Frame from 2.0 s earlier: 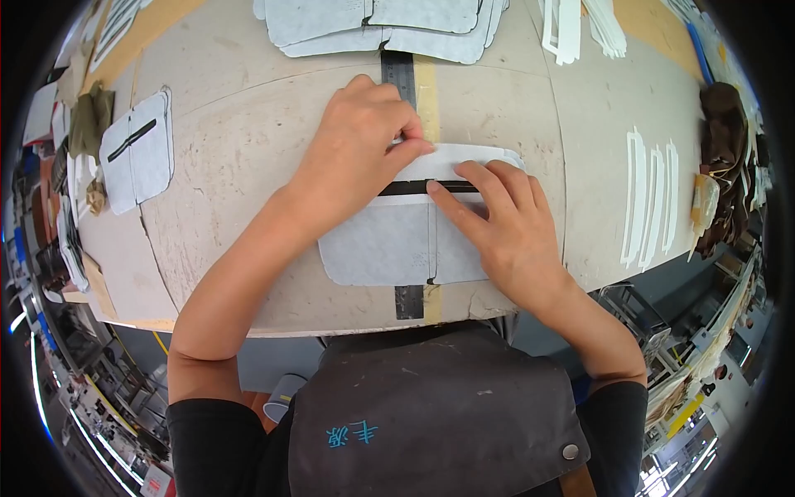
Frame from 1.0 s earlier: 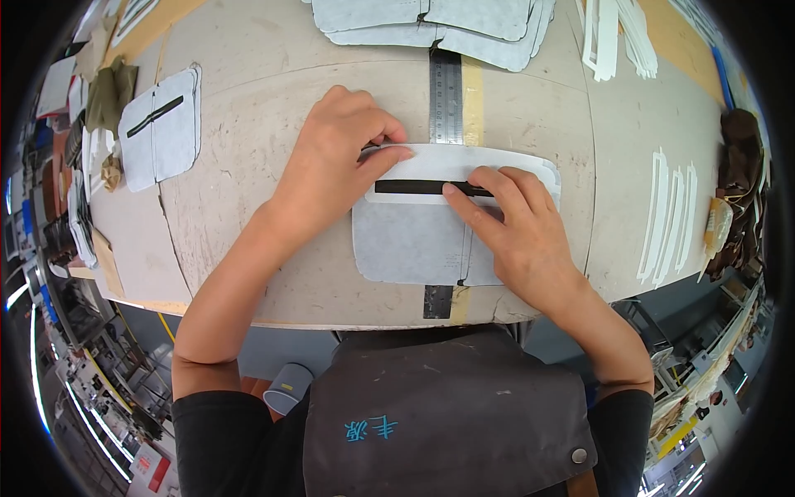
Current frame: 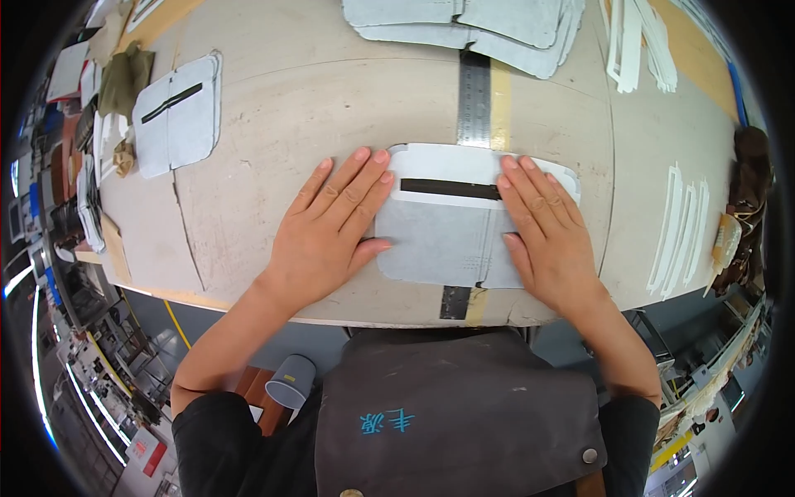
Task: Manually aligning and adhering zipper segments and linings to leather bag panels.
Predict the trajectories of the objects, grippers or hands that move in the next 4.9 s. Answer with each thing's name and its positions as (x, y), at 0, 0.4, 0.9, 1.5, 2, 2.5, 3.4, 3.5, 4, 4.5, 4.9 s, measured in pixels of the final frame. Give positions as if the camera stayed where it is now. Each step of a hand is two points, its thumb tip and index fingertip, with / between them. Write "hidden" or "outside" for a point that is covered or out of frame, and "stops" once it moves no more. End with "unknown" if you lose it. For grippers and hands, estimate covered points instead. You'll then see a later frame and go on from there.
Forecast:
left hand: (376, 245)/(385, 173) (364, 237)/(385, 195) (367, 241)/(388, 205) (364, 228)/(391, 198) (502, 249)/(531, 229) (509, 262)/(540, 232) (499, 248)/(533, 232) (498, 249)/(533, 233) (506, 229)/(532, 215) (502, 215)/(523, 213) (501, 241)/(527, 217)
right hand: (511, 234)/(500, 179) (514, 235)/(504, 178) (516, 238)/(506, 179) (566, 232)/(563, 188) (568, 246)/(563, 207) (565, 226)/(559, 186) (561, 224)/(559, 182) (560, 224)/(558, 182) (556, 223)/(556, 183) (549, 220)/(551, 182) (549, 220)/(551, 183)

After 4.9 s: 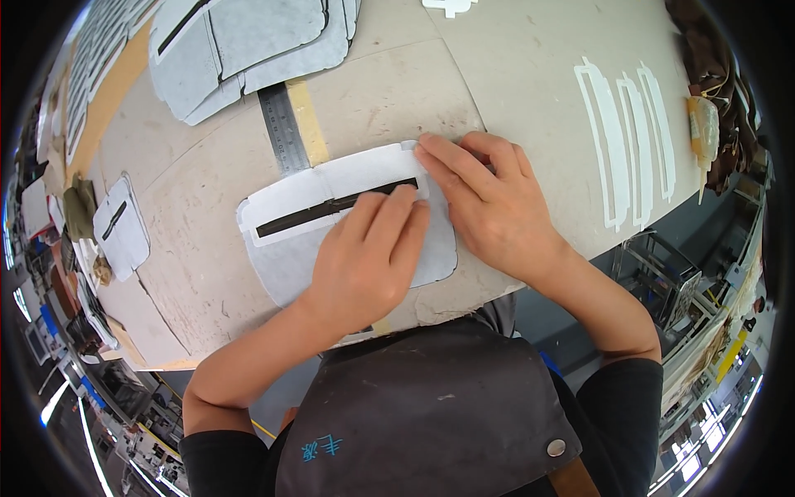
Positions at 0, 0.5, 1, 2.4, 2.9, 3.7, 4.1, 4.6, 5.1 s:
grey leather panel with white lining: (344, 222) (345, 223) (357, 235) (352, 243) (362, 228) stops
left hand: (400, 238)/(411, 205) (411, 232)/(421, 197) (411, 167)/(389, 175) (410, 157)/(398, 141) (401, 213)/(432, 181) (401, 219)/(427, 187) (398, 219)/(425, 187) (396, 213)/(422, 184) (392, 215)/(417, 184)
right hand: (451, 194)/(431, 156) (462, 185)/(442, 133) (428, 200)/(429, 180) (434, 202)/(427, 192) (458, 184)/(456, 154) (458, 188)/(453, 160) (459, 186)/(453, 169) (485, 224)/(465, 190) (485, 228)/(462, 190)

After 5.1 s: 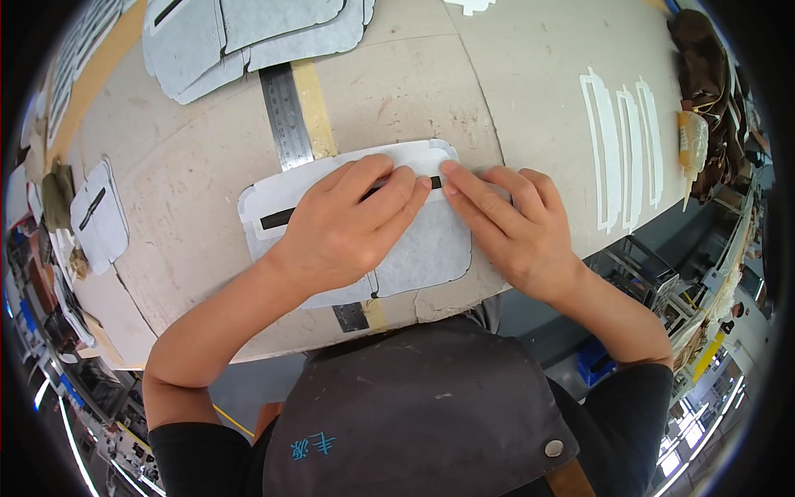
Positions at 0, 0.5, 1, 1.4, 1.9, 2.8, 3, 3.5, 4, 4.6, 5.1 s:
grey leather panel with white lining: (356, 221) (358, 220) (365, 223) (374, 221) (364, 223) (364, 222) (366, 221) (378, 227) (371, 221) (346, 221) (351, 211)
left hand: (391, 209)/(420, 178) (392, 233)/(419, 199) (308, 263)/(325, 236) (277, 269)/(283, 239) (287, 261)/(290, 221) (276, 216)/(263, 155) (276, 211)/(269, 168) (273, 207)/(267, 202) (263, 192)/(265, 194) (229, 184)/(231, 186) (229, 179)/(232, 181)
right hand: (482, 226)/(463, 187) (481, 228)/(459, 196) (494, 217)/(474, 187) (494, 207)/(476, 175) (460, 218)/(431, 167) (458, 188)/(444, 127) (452, 186)/(439, 129) (458, 183)/(457, 131) (474, 144)/(478, 136) (456, 173)/(454, 141) unknown

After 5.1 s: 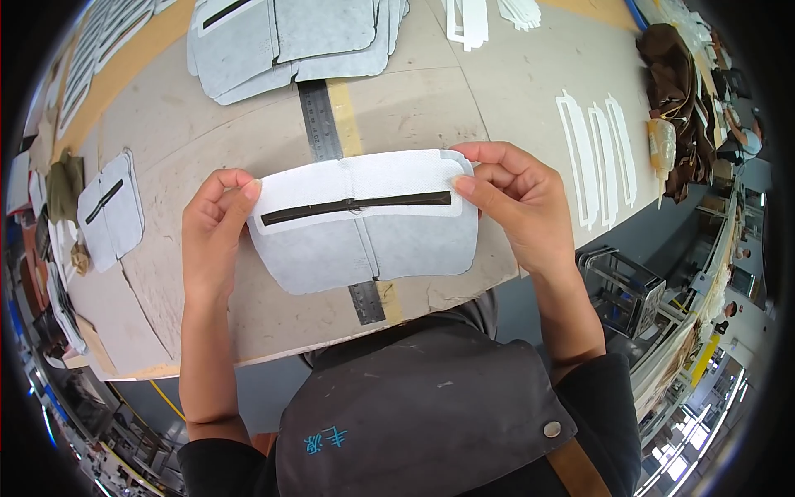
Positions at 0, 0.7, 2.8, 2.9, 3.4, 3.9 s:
grey leather panel with white lining: (363, 219) (372, 210) (351, 240) (381, 234) stops
left hand: (253, 183)/(254, 186) (273, 188)/(261, 158) (392, 216)/(396, 159) (382, 177)/(382, 147) (379, 172)/(378, 173) (379, 170)/(377, 174)

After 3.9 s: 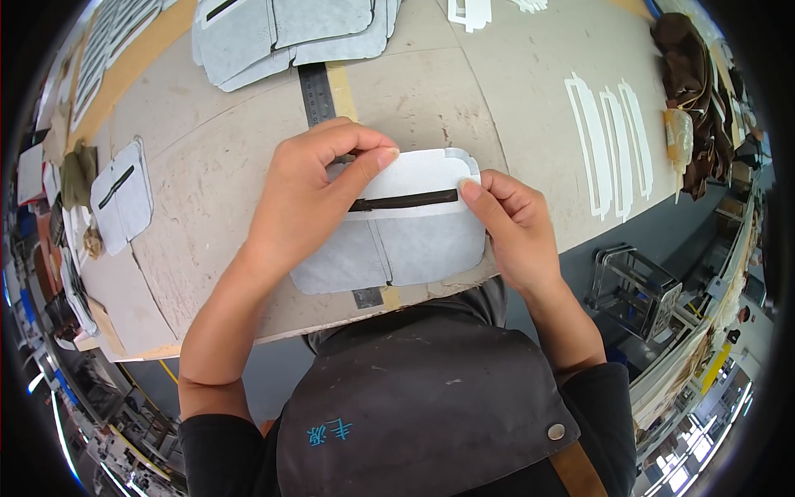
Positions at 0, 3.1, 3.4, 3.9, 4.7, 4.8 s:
grey leather panel with white lining: (384, 221) (252, 32) stops
grey leather panel with zipper slot: (119, 199) (336, 194) (347, 205) (379, 191) (368, 208) (369, 208)
left hand: (382, 151)/(382, 156) (281, 206)/(277, 213) (258, 189)/(266, 204) (309, 191)/(287, 211) (297, 200)/(268, 217) (293, 202)/(267, 211)
right hand: (464, 183)/(448, 193) (422, 111)/(420, 138) (450, 131)/(468, 167) (399, 230)/(382, 154) (390, 240)/(378, 172) (391, 239)/(378, 172)

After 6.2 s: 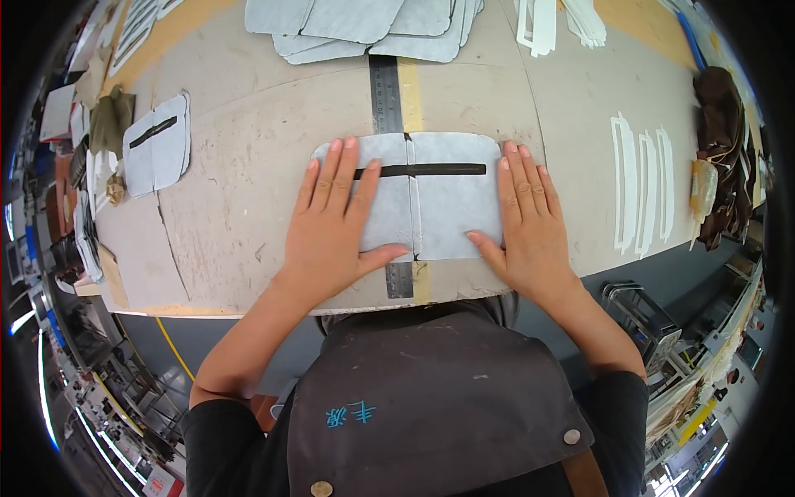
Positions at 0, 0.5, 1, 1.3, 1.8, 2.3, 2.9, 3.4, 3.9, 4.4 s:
white slotted lining strip: (627, 183) (627, 183) (627, 183) (627, 183) (627, 183) (627, 183) (611, 164) (615, 194) (458, 166) (410, 187)
left hand: (396, 248)/(371, 161) (378, 195)/(376, 137) (330, 165)/(313, 160) (325, 174)/(299, 193) (396, 215)/(380, 148) (509, 210)/(536, 167) (598, 247)/(607, 230) (596, 192)/(597, 182) (350, 171)/(351, 175) (329, 191)/(321, 193)
right hand: (473, 234)/(505, 160) (495, 238)/(511, 179) (406, 227)/(408, 164) (410, 230)/(411, 166) (418, 229)/(426, 162) (589, 255)/(594, 218) (632, 257)/(613, 235) (652, 214)/(643, 187) (547, 164)/(539, 158) (504, 183)/(506, 187)

